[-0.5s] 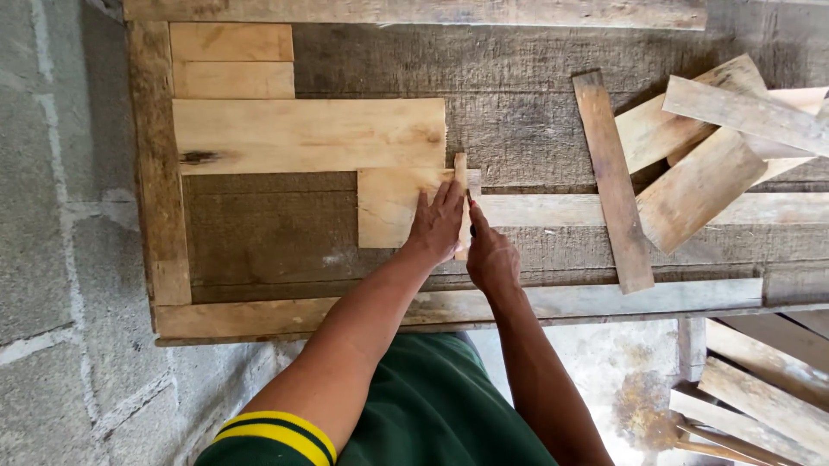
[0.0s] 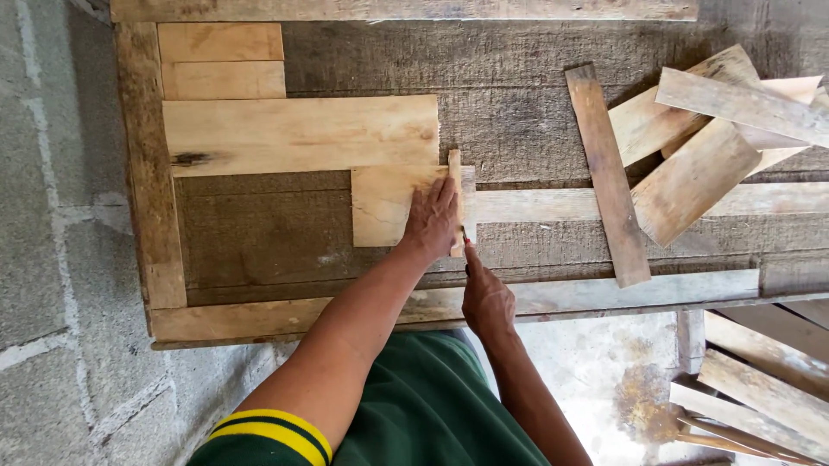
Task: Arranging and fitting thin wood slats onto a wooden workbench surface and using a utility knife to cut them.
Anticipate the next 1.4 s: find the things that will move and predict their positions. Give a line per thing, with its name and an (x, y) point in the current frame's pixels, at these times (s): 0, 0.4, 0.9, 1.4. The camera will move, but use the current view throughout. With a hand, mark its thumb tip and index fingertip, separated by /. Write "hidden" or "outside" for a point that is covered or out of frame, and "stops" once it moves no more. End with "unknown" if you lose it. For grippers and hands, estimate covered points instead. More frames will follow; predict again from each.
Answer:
red utility knife: (469, 252) (471, 280) (531, 202) (527, 195)
left hand: (449, 239)/(453, 188) (450, 240)/(453, 191) (455, 244)/(455, 187) (386, 223)/(350, 198)
right hand: (472, 277)/(472, 244) (473, 308)/(474, 271) (520, 219)/(532, 227) (468, 218)/(494, 204)

